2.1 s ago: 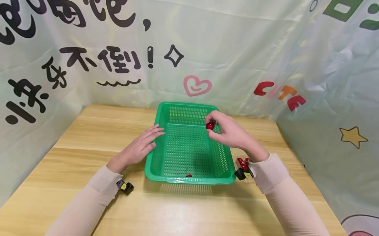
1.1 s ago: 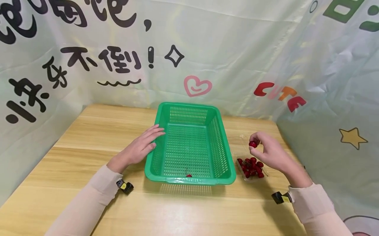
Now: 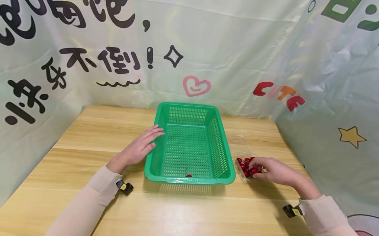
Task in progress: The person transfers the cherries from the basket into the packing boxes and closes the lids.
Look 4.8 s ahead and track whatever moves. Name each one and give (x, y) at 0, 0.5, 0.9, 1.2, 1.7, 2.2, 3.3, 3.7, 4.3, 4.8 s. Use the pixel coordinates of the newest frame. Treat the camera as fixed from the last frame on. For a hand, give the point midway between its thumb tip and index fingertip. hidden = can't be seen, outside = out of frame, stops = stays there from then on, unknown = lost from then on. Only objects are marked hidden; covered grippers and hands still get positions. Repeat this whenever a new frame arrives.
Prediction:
right hand: (255, 174) (255, 177) (255, 176) (256, 174) (254, 167) (241, 151) (207, 137) (191, 131) (178, 138) (181, 165)

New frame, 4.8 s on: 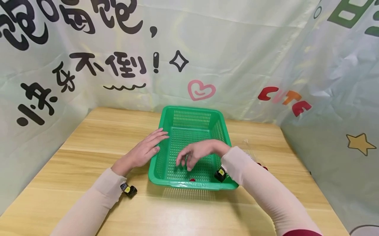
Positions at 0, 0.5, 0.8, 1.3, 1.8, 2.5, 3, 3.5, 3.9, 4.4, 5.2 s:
red cherry: (192, 180) (191, 180) (191, 179) (184, 168) (184, 155) (191, 141) (205, 135) (223, 139) (235, 144) (247, 153) (252, 165)
right hand: (185, 168) (194, 183) (197, 184) (187, 172) (186, 157) (192, 144) (207, 138) (225, 142) (236, 147) (249, 156) (253, 167)

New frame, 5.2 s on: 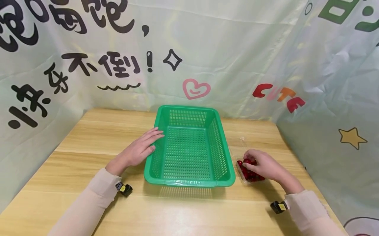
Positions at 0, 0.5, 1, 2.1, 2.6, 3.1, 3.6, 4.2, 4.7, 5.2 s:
clear plastic clamshell box of cherries: (249, 170) (249, 170) (249, 170) (249, 170) (248, 175) (250, 182) stops
left hand: (163, 141) (162, 138) (164, 139) (192, 179) (206, 180) (235, 201) (247, 209) (244, 193) (245, 197) (245, 197)
right hand: (248, 164) (247, 165) (253, 157) (261, 159) (261, 166) (263, 173) (266, 170) (261, 155) (261, 152) (270, 157)

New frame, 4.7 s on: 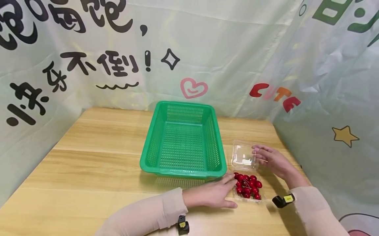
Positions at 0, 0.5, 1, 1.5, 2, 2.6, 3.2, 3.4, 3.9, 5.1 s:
left hand: (241, 194) (241, 194) (239, 191) (240, 192) (242, 198) (239, 199) (238, 199) (238, 200) (239, 210) (253, 199)
right hand: (258, 150) (265, 154) (266, 171) (259, 184) (251, 188) (246, 187) (245, 187) (245, 188) (246, 184) (263, 192)

